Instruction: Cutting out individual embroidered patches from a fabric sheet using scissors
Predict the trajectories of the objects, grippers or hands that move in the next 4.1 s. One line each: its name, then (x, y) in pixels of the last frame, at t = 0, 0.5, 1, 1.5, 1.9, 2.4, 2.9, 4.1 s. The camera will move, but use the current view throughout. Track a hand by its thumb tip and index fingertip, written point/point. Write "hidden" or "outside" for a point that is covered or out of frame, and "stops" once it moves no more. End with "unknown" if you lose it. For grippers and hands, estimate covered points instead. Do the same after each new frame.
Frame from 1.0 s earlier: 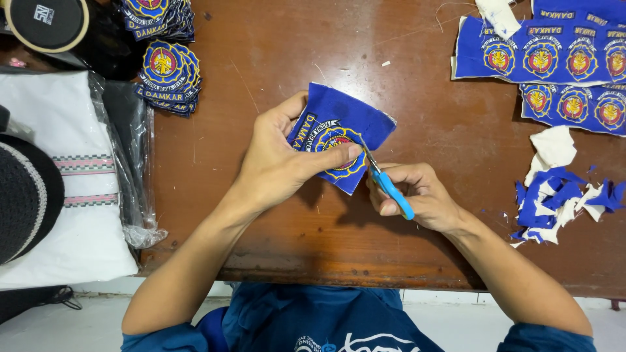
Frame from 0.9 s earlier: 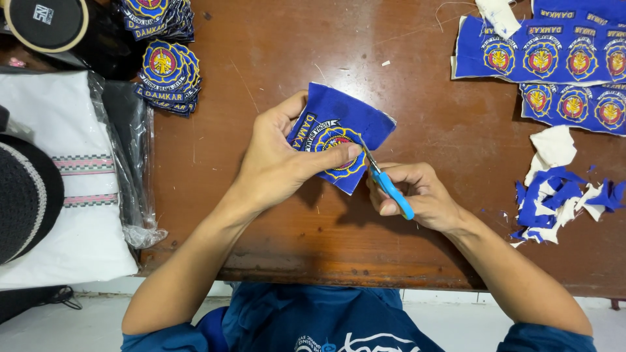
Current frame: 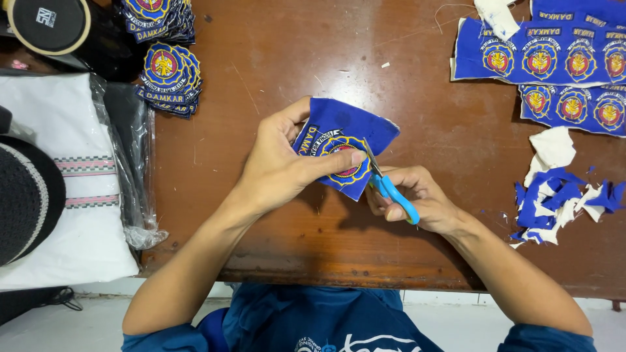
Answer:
right hand: (390, 216)/(393, 210) (393, 208)/(395, 205) (389, 211)/(392, 207) (391, 205)/(395, 203) (385, 204)/(393, 205) (381, 208)/(390, 206) (379, 211)/(391, 208) (375, 211)/(391, 209)

